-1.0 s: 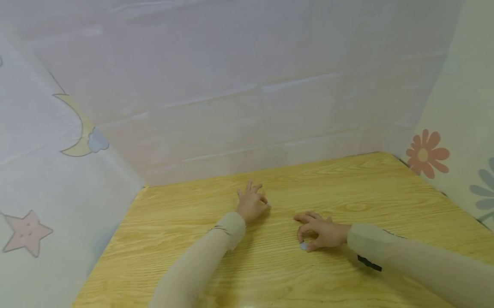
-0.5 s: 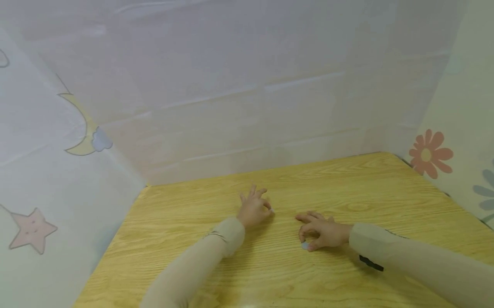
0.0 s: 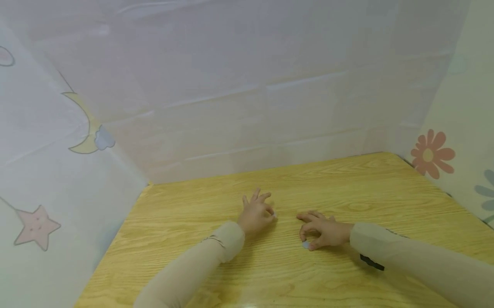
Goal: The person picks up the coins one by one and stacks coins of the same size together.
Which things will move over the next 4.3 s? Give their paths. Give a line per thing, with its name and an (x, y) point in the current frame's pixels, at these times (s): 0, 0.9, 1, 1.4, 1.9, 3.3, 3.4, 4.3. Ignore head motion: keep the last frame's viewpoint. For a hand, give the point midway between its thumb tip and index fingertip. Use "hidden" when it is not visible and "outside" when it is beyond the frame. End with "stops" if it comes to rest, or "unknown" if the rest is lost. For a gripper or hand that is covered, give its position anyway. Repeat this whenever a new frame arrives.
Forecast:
small silver coin: (275, 217) (278, 226) (279, 227) (280, 230) (286, 236) (306, 244) stops
left hand: (280, 220) (283, 230) (284, 231) (285, 234) (291, 239) (312, 246) stops

